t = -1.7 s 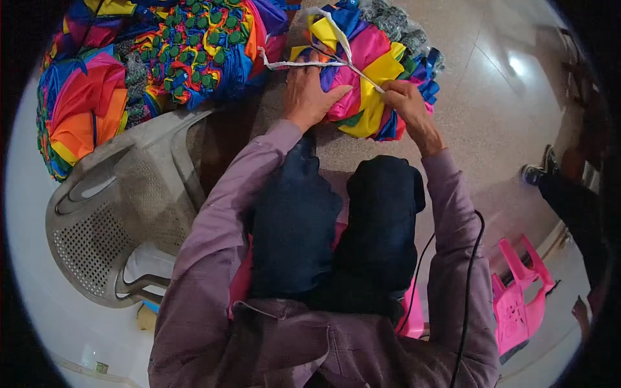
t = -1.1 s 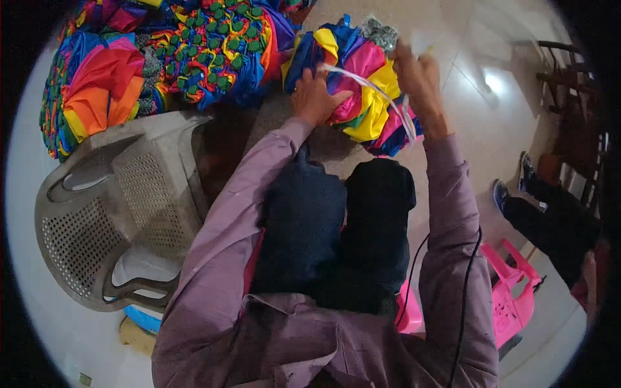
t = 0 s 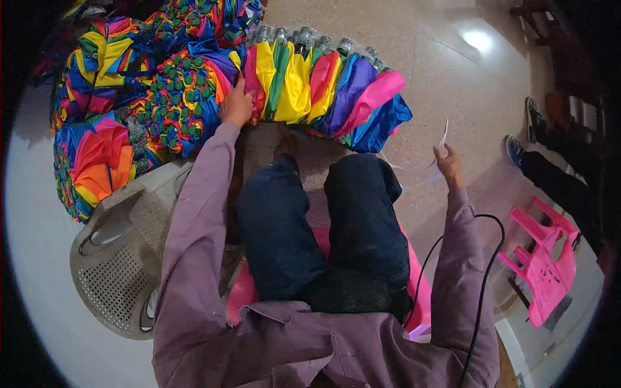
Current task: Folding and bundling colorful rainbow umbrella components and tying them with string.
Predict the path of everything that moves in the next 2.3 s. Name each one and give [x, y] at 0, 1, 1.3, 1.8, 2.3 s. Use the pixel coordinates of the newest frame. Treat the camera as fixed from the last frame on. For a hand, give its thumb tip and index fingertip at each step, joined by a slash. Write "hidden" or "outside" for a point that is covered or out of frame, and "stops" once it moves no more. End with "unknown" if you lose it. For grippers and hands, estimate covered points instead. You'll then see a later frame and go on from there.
white tying string: [427, 170] [396, 188] stops
left hand: [256, 92]/[244, 77] [210, 283]/[201, 263] [240, 278]/[222, 262] [236, 290]/[223, 276] [232, 317]/[222, 307]
right hand: [440, 146]/[442, 145] [339, 173]/[320, 156] [340, 136]/[320, 127] [357, 120]/[337, 108] [360, 189]/[349, 176]

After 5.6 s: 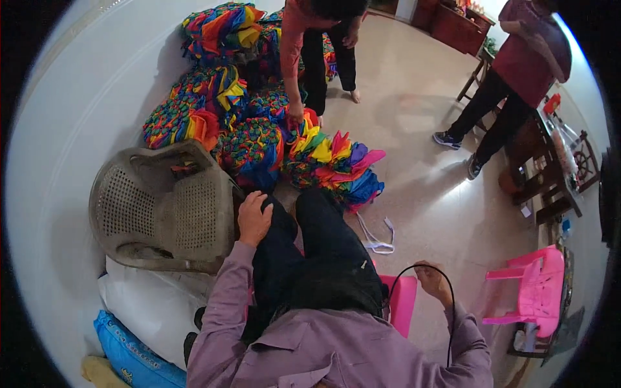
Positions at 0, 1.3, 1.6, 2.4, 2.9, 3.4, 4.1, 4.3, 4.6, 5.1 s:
left hand: [273, 205]/[266, 195] [289, 229]/[281, 215] [289, 242]/[282, 228] [347, 283]/[340, 267] [363, 299]/[359, 293] [363, 299]/[356, 299] [363, 295]/[363, 294] [352, 292]/[354, 294] [347, 283]/[346, 283] [350, 289]/[348, 287]
right hand: [418, 269]/[416, 269] [403, 302]/[406, 295] [407, 308]/[410, 300] [412, 312]/[417, 306] [413, 312]/[418, 305] [414, 317]/[417, 309] [353, 307]/[348, 292] [350, 295]/[345, 284] [355, 300]/[349, 288] [364, 307]/[367, 298]

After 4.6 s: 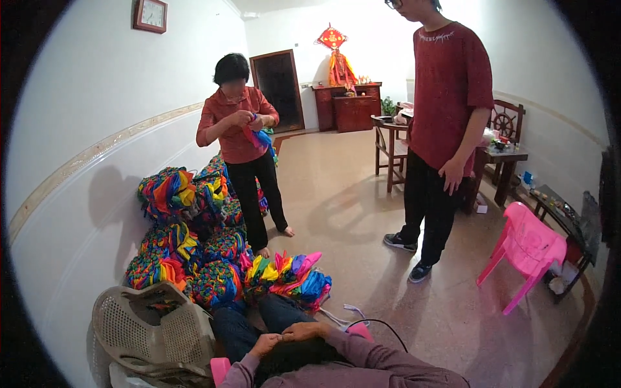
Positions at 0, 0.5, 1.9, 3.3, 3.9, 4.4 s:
left hand: [281, 336]/[285, 338] [284, 339]/[287, 341] [282, 339]/[283, 342] [256, 331]/[260, 334] [216, 310]/[219, 310] [225, 299]/[227, 302]
right hand: [279, 338]/[283, 338] [290, 342]/[300, 341] [293, 333]/[299, 334] [258, 310]/[257, 309] [267, 294]/[268, 294] [283, 292]/[284, 293]

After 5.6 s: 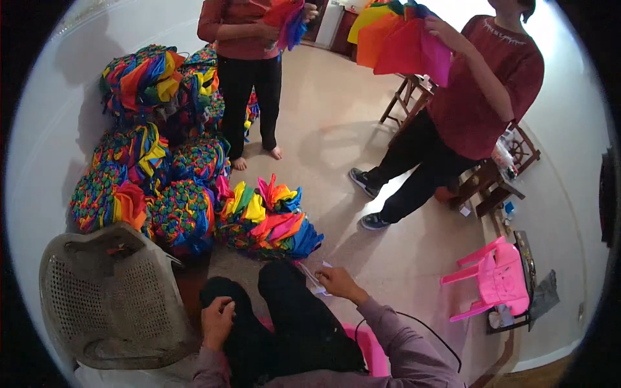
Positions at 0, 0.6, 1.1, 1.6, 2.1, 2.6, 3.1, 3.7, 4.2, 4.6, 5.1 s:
single folded rainbow umbrella: [279, 195] [279, 195] [279, 195] [279, 195] [279, 195] [276, 192] [285, 183] [280, 217] [291, 232] [296, 237] [296, 237]
left hand: [232, 303]/[231, 300] [246, 308]/[243, 305] [244, 323]/[242, 320] [239, 294]/[240, 292] [229, 264]/[230, 265] [223, 256]/[224, 258] [235, 272]/[235, 270] [236, 274]/[237, 273] [240, 271]/[240, 270] [245, 280]/[242, 279] [253, 301]/[248, 296]
right hand: [317, 276]/[317, 273] [297, 298]/[295, 293] [292, 313]/[290, 309] [305, 264]/[302, 267] [284, 197]/[281, 191] [275, 193]/[276, 192] [293, 184]/[294, 182] [274, 224]/[275, 222] [295, 243]/[296, 241] [297, 258]/[293, 252] [292, 312]/[285, 295]

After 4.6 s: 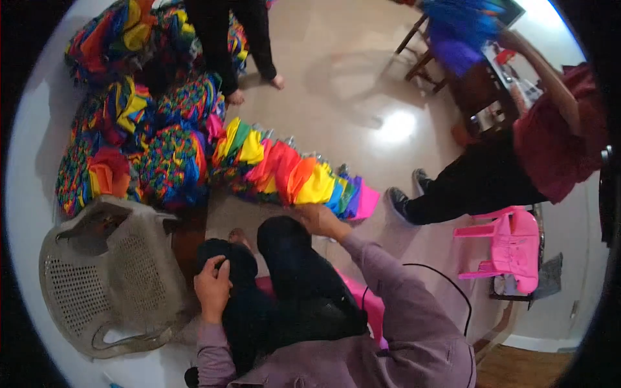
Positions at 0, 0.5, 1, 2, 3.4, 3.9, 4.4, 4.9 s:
left hand: [228, 261]/[226, 256] [237, 290]/[233, 282] [240, 312]/[235, 302] [243, 305]/[241, 299] [244, 306]/[242, 300] [242, 306]/[240, 299] [246, 312]/[244, 306] [247, 309]/[245, 303]
right hand: [300, 217]/[295, 209] [291, 294]/[282, 275] [292, 311]/[284, 293] [298, 304]/[291, 287] [300, 305]/[293, 287] [300, 305]/[293, 288] [302, 309]/[296, 292] unknown

